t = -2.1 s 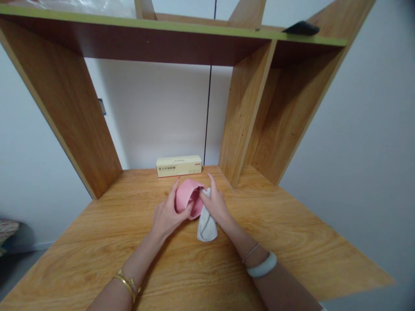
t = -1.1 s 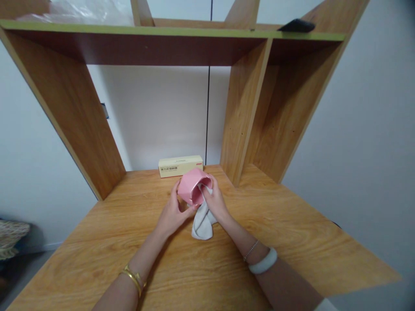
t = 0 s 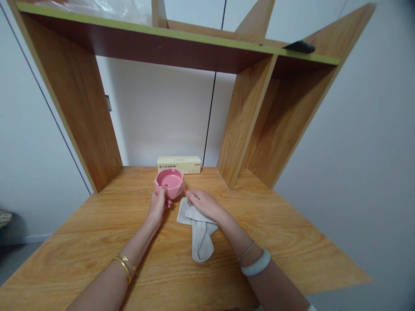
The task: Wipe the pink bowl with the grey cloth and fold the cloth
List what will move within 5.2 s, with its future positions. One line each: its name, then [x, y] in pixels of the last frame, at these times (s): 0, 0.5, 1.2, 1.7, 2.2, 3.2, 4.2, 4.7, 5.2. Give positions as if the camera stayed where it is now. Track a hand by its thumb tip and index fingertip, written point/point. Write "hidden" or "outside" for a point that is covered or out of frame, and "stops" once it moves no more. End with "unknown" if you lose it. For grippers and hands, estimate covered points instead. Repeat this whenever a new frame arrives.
pink bowl: [170, 182] [203, 179] [219, 189] stops
grey cloth: [200, 227] [200, 227] [198, 224] [205, 217] [212, 216] [181, 188] [149, 204] [150, 209] [155, 216]
left hand: [168, 186]/[168, 192] [186, 194]/[185, 188] [186, 202]/[181, 204] [183, 203]/[181, 205] [184, 203]/[182, 203] [158, 179]/[162, 174] unknown
right hand: [187, 193]/[189, 201] [215, 179]/[211, 181] [197, 201]/[201, 192] [230, 201]/[230, 199] [245, 208]/[246, 204] [206, 187]/[207, 183] [187, 188]/[183, 182] [189, 194]/[183, 196] [189, 224]/[186, 227]

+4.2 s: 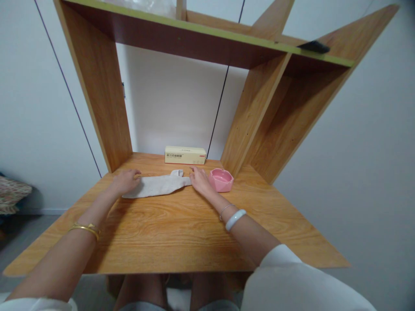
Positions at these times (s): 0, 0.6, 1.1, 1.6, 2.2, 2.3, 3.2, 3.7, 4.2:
grey cloth: [159, 185] [161, 188] [165, 192] [170, 200] [161, 208] [162, 208] [162, 216] [162, 214] [160, 207]
right hand: [192, 176]/[189, 170] [194, 181]/[188, 182] [194, 203]/[190, 206] [204, 218]/[200, 223] [193, 181]/[185, 176] [193, 182]/[186, 174] [196, 197]/[188, 193] [192, 192]/[191, 190] [190, 193]/[190, 192]

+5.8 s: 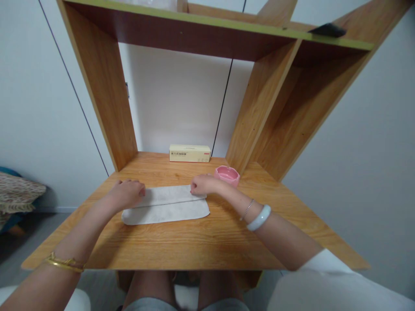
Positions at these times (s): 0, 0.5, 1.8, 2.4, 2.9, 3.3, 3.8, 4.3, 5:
grey cloth: [167, 204] [168, 199] [188, 185] [183, 208] [173, 205] [160, 212] [165, 204] [229, 195] [231, 193]
left hand: [137, 194]/[143, 195] [134, 193]/[142, 190] [158, 195]/[163, 189] [179, 228]/[185, 219] [181, 234]/[186, 220] [167, 244]/[172, 228] [148, 220]/[151, 219] [178, 204]/[181, 201] [181, 185]/[179, 191]
right hand: [195, 193]/[193, 193] [200, 186]/[193, 184] [212, 187]/[206, 183] [220, 209]/[223, 206] [186, 186]/[186, 177] [141, 193]/[151, 186] [170, 207]/[178, 188] [238, 197]/[243, 179] [178, 180]/[182, 184]

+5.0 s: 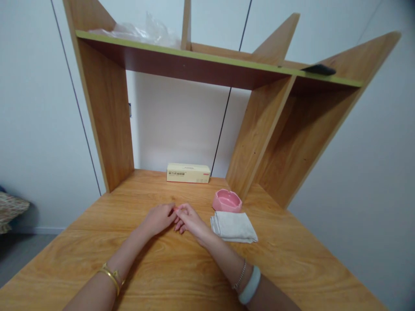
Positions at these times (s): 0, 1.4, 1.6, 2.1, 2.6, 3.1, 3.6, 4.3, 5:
right hand: [173, 208]/[177, 212] [175, 213]/[179, 222] stops

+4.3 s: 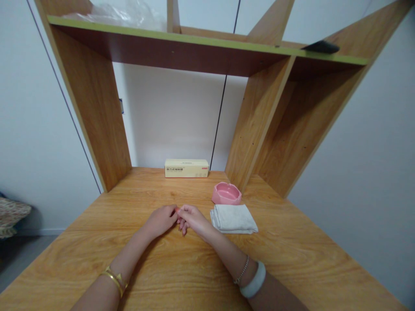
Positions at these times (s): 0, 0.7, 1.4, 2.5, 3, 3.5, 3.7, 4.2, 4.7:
pink bowl: [226, 194] [226, 194] [226, 194] [201, 184] [145, 188] stops
grey cloth: [233, 219] [233, 219] [233, 219] [233, 219] [233, 219] [233, 219] [223, 229] [172, 224] [121, 219]
left hand: [178, 213]/[176, 221] [177, 213]/[176, 221] [177, 213]/[177, 221] [195, 228]/[192, 233] [190, 228]/[192, 224] [195, 229]/[196, 229] [203, 241]/[201, 246] unknown
right hand: [174, 208]/[179, 218] [173, 208]/[178, 218] [173, 208]/[178, 218] [199, 192]/[202, 191] [144, 197]/[145, 198] [157, 191]/[158, 188] [205, 216]/[211, 209] unknown

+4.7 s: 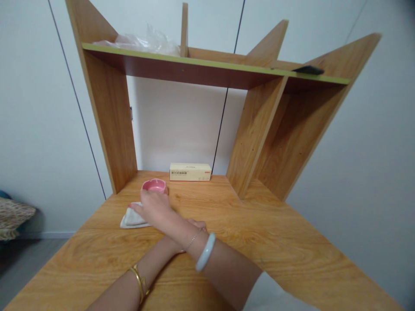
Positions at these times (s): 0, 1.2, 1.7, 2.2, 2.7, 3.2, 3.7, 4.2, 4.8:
grey cloth: [136, 217] [146, 214] stops
right hand: [135, 207]/[143, 205] [198, 208]/[195, 206] stops

